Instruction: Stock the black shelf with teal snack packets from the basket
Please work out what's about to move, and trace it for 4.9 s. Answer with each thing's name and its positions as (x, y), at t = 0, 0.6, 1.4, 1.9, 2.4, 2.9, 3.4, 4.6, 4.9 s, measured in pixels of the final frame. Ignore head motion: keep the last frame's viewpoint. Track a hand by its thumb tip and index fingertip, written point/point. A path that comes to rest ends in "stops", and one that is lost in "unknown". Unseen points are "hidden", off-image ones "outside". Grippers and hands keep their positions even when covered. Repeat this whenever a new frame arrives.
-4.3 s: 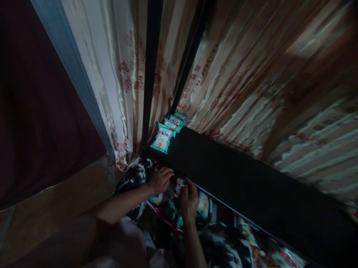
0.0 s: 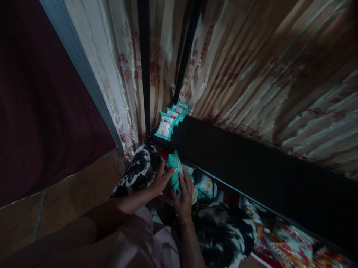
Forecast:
teal snack packet: (175, 171) (171, 171) (173, 175) (176, 179) (177, 177) (182, 176) (186, 177) (183, 176) (184, 167)
left hand: (174, 168)/(172, 161) (169, 162)/(169, 159) (168, 164)/(170, 162) unknown
right hand: (172, 187)/(179, 173) (167, 189)/(172, 176) (176, 187)/(183, 176) (182, 185)/(188, 178) (183, 185)/(187, 183) (185, 187)/(184, 184) (183, 189)/(182, 185) (182, 182)/(186, 178) unknown

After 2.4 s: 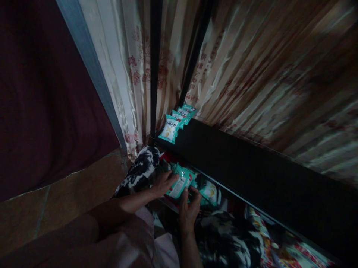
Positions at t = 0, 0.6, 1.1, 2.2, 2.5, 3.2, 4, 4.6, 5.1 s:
teal snack packet: (181, 182) (186, 181) (190, 182) (186, 181) (188, 172) (205, 148) (205, 130) (204, 125) (201, 120)
left hand: (179, 175)/(178, 175) (184, 184)/(181, 177) (182, 183)/(184, 180) (180, 179)/(178, 171) (181, 173)/(179, 166) (195, 149)/(194, 142) (199, 136)/(198, 129) (200, 131)/(198, 125) (198, 126)/(196, 120)

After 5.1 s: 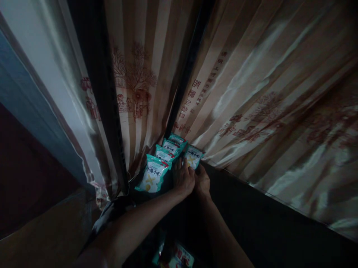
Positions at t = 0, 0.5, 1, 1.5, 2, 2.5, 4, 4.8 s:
teal snack packet: (192, 158) (193, 154) (192, 153) (191, 153) (191, 152) (191, 153) (191, 170) (191, 170)
left hand: (190, 169)/(186, 159) (190, 165)/(188, 156) (190, 163)/(187, 155) (189, 162)/(186, 155) (188, 162)/(186, 155) (189, 164)/(185, 156) outside outside
right hand: (192, 168)/(195, 164) (192, 164)/(194, 161) (192, 164)/(200, 159) (192, 163)/(197, 159) (191, 165)/(194, 157) (191, 166)/(197, 157) outside outside

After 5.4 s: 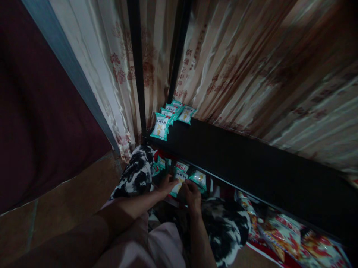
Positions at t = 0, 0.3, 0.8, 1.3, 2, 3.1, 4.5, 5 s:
teal snack packet: (178, 185) (178, 185) (175, 183) (177, 181) (177, 179) (173, 178) (171, 176) (175, 176)
right hand: (184, 182)/(185, 182) (183, 181)/(184, 181) (183, 182)/(183, 177) (183, 181)/(183, 177) (182, 181)/(181, 175) (182, 180)/(180, 174) (180, 181)/(181, 174) (183, 182)/(182, 181)

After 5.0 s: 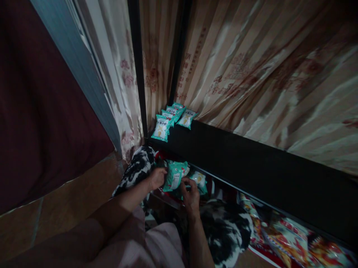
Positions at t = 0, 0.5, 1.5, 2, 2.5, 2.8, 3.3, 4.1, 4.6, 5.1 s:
teal snack packet: (176, 176) (178, 177) (178, 171) (180, 173) (180, 170) (181, 168) (178, 158) (183, 138) (183, 133) (185, 130)
left hand: (168, 173)/(172, 169) (174, 176)/(177, 170) (180, 179)/(176, 168) (177, 169)/(178, 168) unknown
right hand: (183, 182)/(182, 181) (183, 182)/(181, 179) (176, 182)/(179, 172) (178, 180)/(183, 171) (177, 179)/(181, 171) (178, 177)/(180, 171) (178, 168)/(179, 165) (183, 144)/(183, 149) (182, 142)/(184, 142) (185, 139)/(187, 138)

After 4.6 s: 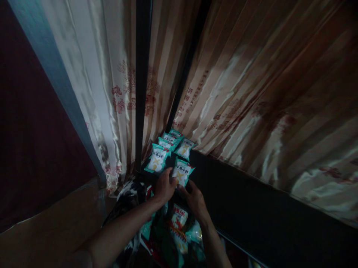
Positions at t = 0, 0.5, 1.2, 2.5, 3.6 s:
teal snack packet: (181, 173) (184, 167) (185, 159) (183, 151) (181, 156)
left hand: (174, 179)/(172, 169) (178, 179)/(177, 167) (179, 178)/(180, 166) (177, 167)/(178, 157) (179, 181)/(181, 170)
right hand: (181, 184)/(182, 182) (183, 178)/(185, 175) (184, 168)/(186, 166) (183, 159)/(187, 155) (184, 172)/(189, 167)

